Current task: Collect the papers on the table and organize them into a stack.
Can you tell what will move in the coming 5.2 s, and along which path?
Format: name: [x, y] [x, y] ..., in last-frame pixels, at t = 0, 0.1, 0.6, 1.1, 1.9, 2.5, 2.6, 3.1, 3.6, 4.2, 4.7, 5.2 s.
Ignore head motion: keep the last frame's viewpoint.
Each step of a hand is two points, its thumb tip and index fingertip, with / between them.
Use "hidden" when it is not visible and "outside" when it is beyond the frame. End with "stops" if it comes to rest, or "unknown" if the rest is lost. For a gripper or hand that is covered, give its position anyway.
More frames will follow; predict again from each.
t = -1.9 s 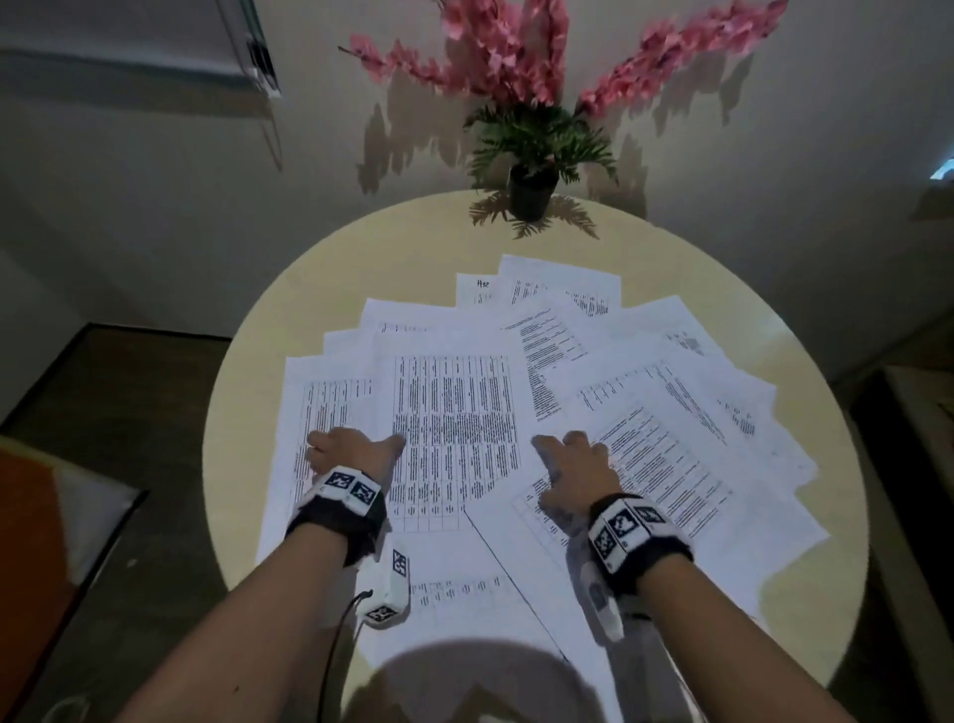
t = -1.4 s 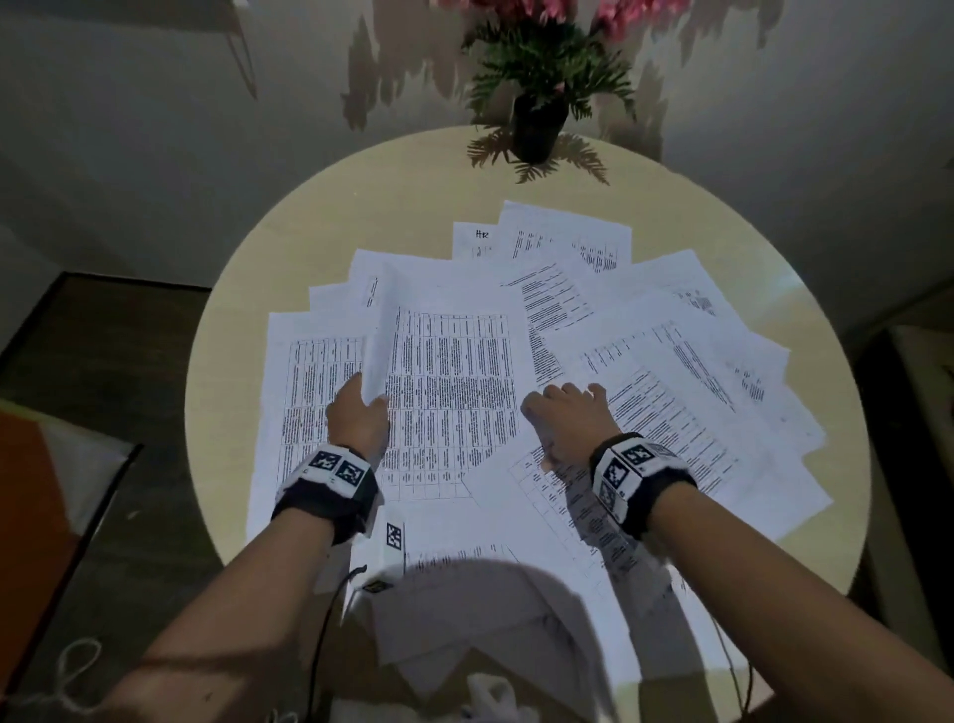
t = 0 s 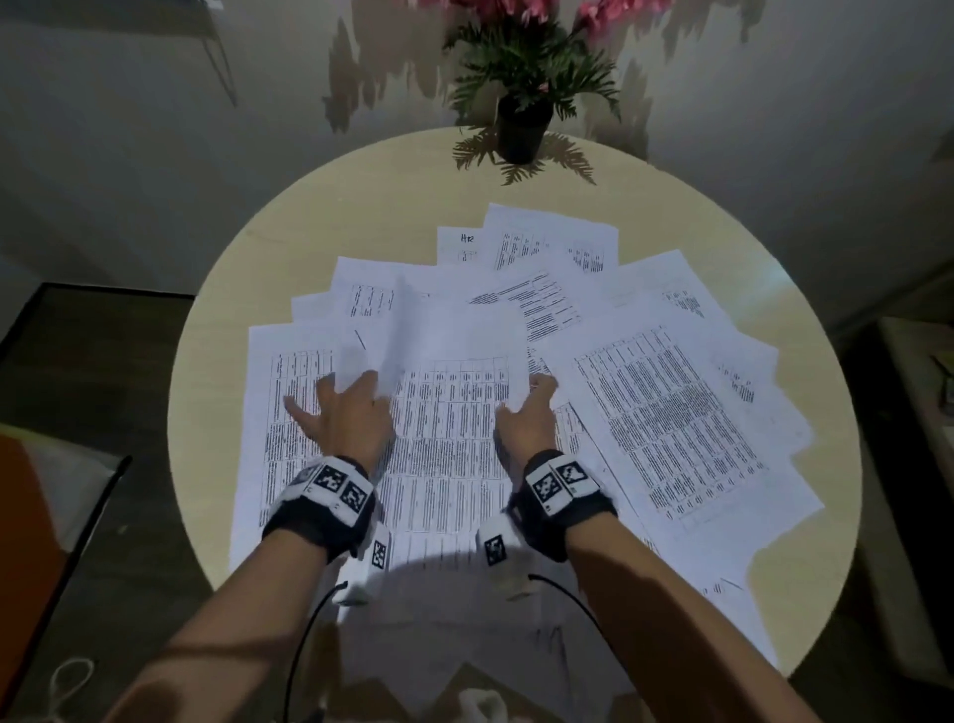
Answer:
bunch of printed papers: [447, 440] [453, 447] [478, 485] [405, 508] [437, 469] [280, 431] [345, 492] [379, 485] [337, 454] [323, 159] [415, 324] [399, 306]
left hand: [383, 397]/[378, 395] [397, 375]/[401, 385] [390, 420]/[336, 424] [358, 447]/[345, 437] [290, 408]/[225, 441] [297, 461]/[264, 462] [283, 457]/[273, 458] [315, 441]/[308, 383] [259, 387]/[265, 397] [218, 126]/[153, 48] [349, 285]/[321, 236] [349, 310]/[312, 272]
right hand: [506, 410]/[527, 380] [520, 409]/[541, 375] [554, 431]/[543, 433] [529, 361]/[520, 331] [517, 432]/[544, 386] [371, 477]/[354, 462] [407, 438]/[405, 444] [426, 465]/[442, 434] [424, 454]/[436, 458] [501, 222]/[584, 155] [513, 352]/[542, 329] [508, 365]/[515, 338]

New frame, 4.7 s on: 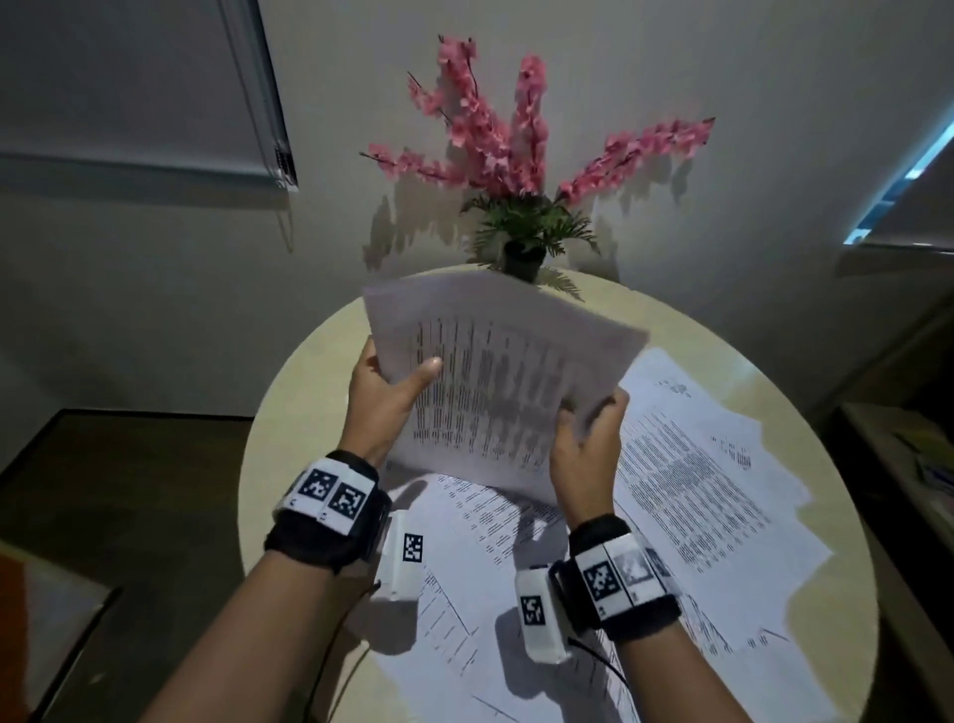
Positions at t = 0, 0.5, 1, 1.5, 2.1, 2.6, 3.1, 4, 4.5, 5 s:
bunch of printed papers: [495, 385] [479, 375] [357, 467] [364, 516] [342, 506] stops
bunch of printed papers: [696, 492] [696, 492] [696, 492] [696, 492] [724, 446] [729, 463] [682, 477] [613, 411] [624, 431] [675, 373]
left hand: [441, 361]/[421, 328] [435, 382]/[405, 357] [288, 435]/[284, 419] [315, 470]/[282, 451] [620, 537]/[616, 542] [576, 447]/[578, 479] [569, 475]/[555, 489] [506, 385]/[497, 396] [509, 431]/[501, 428] [529, 427]/[503, 411]
right hand: [562, 407]/[585, 386] [556, 421]/[563, 397] [446, 494]/[443, 467] [536, 490]/[541, 465] [684, 499]/[684, 501] [625, 490]/[601, 508] [693, 487]/[724, 495] [717, 442]/[735, 435] [732, 379]/[735, 387] [714, 377]/[709, 372]

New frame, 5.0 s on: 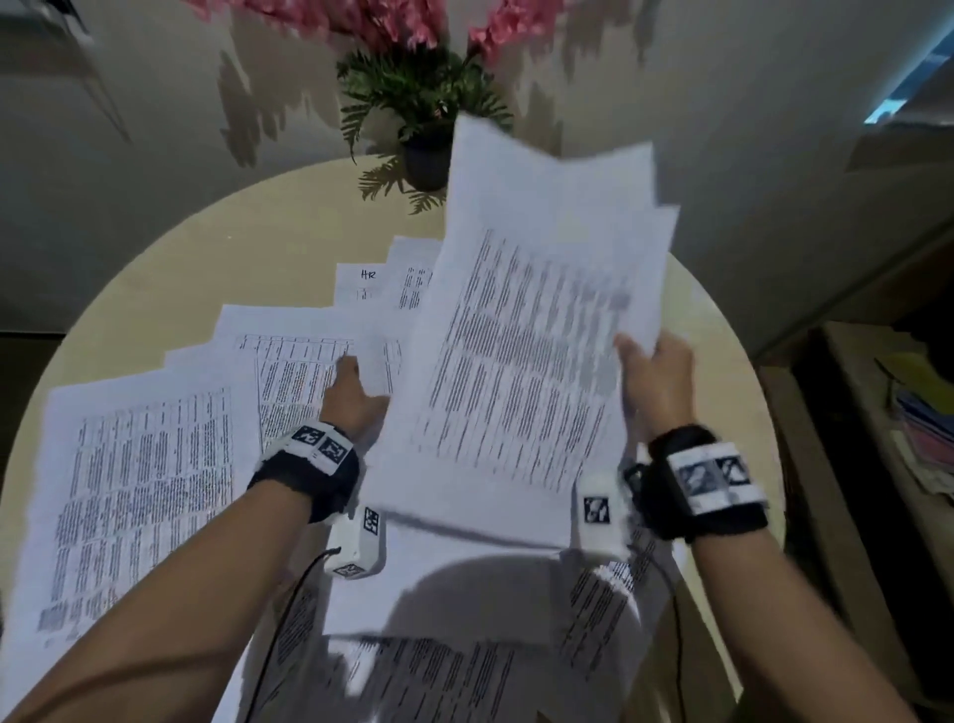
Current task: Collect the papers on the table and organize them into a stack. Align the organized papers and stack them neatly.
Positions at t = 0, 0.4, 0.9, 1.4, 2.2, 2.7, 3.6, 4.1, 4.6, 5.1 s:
bunch of printed papers: [522, 358] [467, 491] [478, 268] [445, 357] [130, 518] [161, 547] [139, 544] stops
bunch of printed papers: hidden hidden hidden hidden outside outside [520, 603] [433, 604] [454, 608] [388, 366]
left hand: [390, 393]/[367, 369] [414, 439]/[395, 413] [341, 286]/[339, 249] [358, 331]/[329, 278] outside/[4, 413] [101, 479]/[27, 448] [398, 478]/[405, 519] [354, 488]/[338, 475] [386, 465]/[389, 447] [316, 369]/[295, 355]
right hand: [623, 335]/[622, 324] [534, 464]/[566, 436] [623, 278]/[674, 313] [572, 371]/[593, 323] [279, 502]/[280, 481] [365, 515]/[391, 467] [485, 472]/[475, 487] [601, 539]/[666, 573] [582, 537]/[640, 571] [645, 497]/[635, 482]

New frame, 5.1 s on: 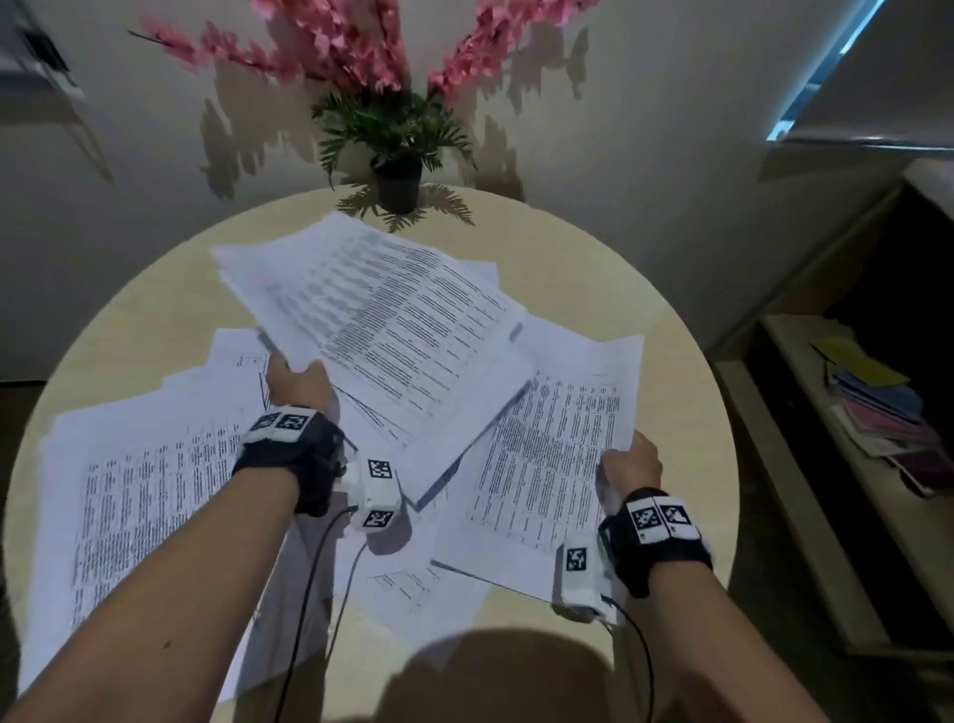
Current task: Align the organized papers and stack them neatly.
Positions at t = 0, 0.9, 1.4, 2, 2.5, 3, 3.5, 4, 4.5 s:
bunch of printed papers: [388, 335] [421, 409] [411, 403] [418, 394] [499, 457] [516, 252] [476, 359] [393, 418] [410, 432]
left hand: [313, 365]/[292, 357] [363, 439]/[340, 405] [361, 444]/[351, 413] [374, 417]/[359, 402] [445, 445]/[428, 447] [406, 284]/[402, 273] [396, 380]/[396, 377] [318, 425]/[313, 425] [328, 437]/[319, 437]
right hand: [616, 456]/[606, 445] [458, 407]/[482, 407] [465, 396]/[485, 372] [479, 400]/[480, 393] [556, 457]/[578, 440] [605, 312]/[605, 287] [529, 387]/[547, 364] [575, 442]/[639, 452] [647, 442]/[634, 449]

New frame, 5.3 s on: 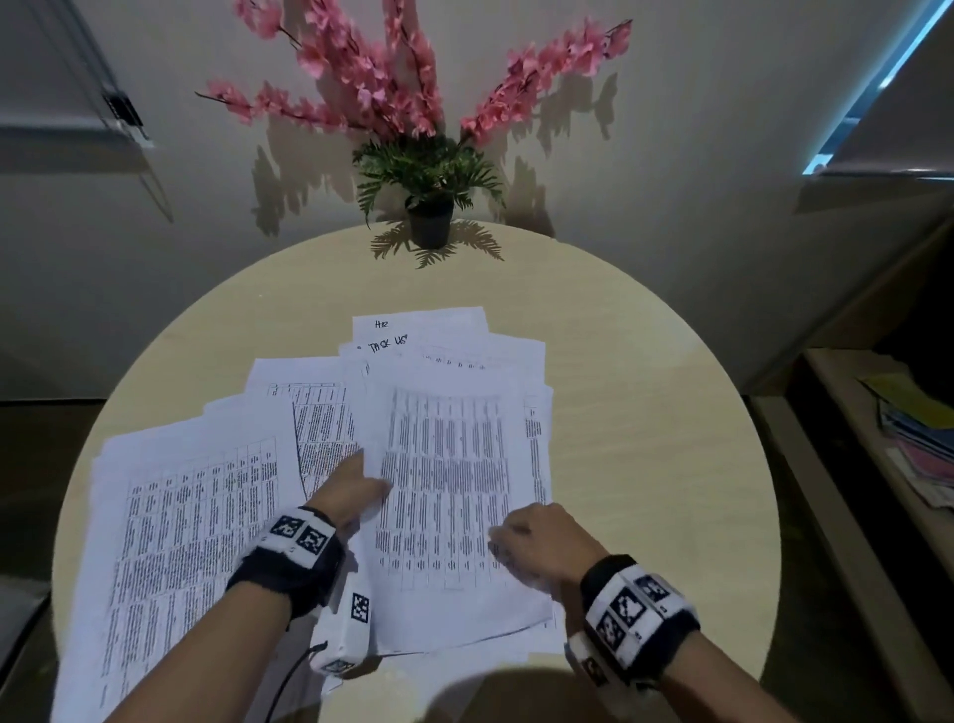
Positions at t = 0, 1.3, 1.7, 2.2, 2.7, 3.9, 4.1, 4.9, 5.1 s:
bunch of printed papers: [447, 484] [462, 368] [382, 335] [203, 546] [207, 531] [171, 532] [178, 538] stops
paper stack headed Task List: hidden hidden hidden [415, 457] [410, 442] [488, 463] [495, 467] [477, 483] [481, 457]
left hand: [401, 478]/[388, 458] [383, 337]/[372, 311] [272, 337]/[271, 336] [95, 556]/[88, 548] [208, 489]/[154, 475] [292, 476]/[269, 432] [381, 469]/[354, 453] [427, 494]/[407, 476] [432, 453]/[402, 467]
right hand: [496, 530]/[520, 558] [551, 379]/[564, 347] [495, 397]/[502, 401] [324, 563]/[320, 550] [414, 461]/[429, 445] [531, 471]/[546, 463] [555, 480]/[582, 454] [535, 495]/[529, 486] [537, 472]/[536, 415]

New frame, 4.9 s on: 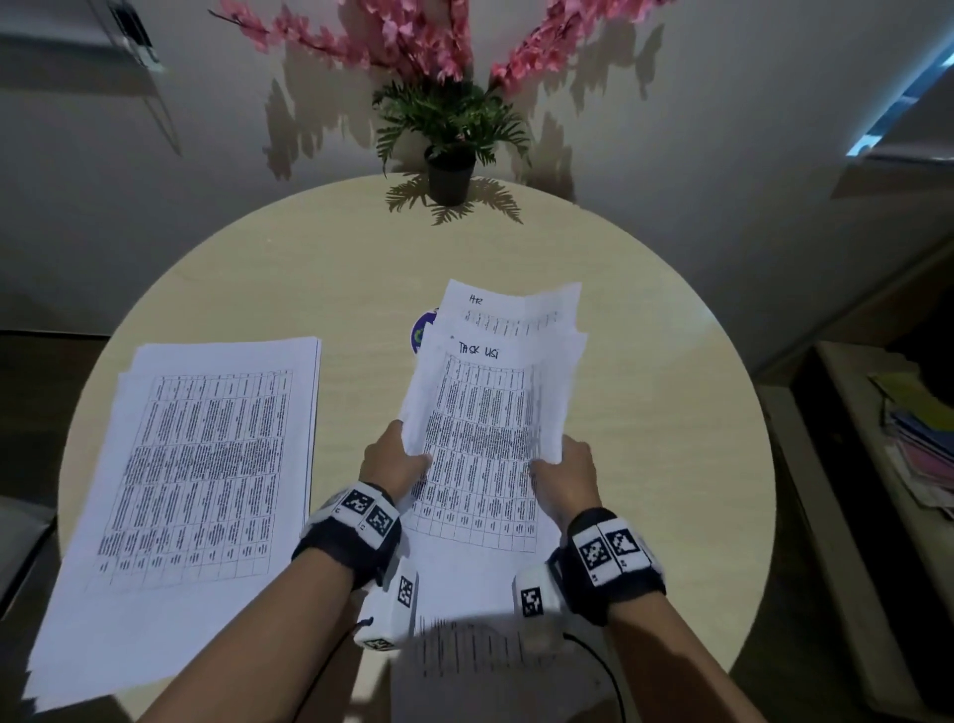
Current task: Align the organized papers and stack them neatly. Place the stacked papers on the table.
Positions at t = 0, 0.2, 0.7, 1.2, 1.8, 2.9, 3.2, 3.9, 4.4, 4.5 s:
paper stack headed Task List: [480, 447] [487, 421] [502, 474] [625, 129] [475, 254] [194, 490] [297, 510] [455, 428] [448, 402] [450, 373]
left hand: [429, 454]/[410, 435] [437, 414]/[405, 426] [424, 476]/[454, 446] [441, 201]/[414, 127] [366, 216]/[365, 189] [141, 464]/[115, 488] [255, 487]/[256, 477] [373, 293]/[296, 211] [359, 283]/[333, 209] [380, 285]/[382, 257]
right hand: [536, 464]/[531, 454] [543, 441]/[547, 384] [560, 498]/[571, 451] [659, 268]/[744, 238] [581, 308]/[599, 290] [283, 494]/[319, 477] [380, 516]/[382, 512] [567, 407]/[690, 340] [590, 357]/[642, 295] [563, 363]/[576, 323]

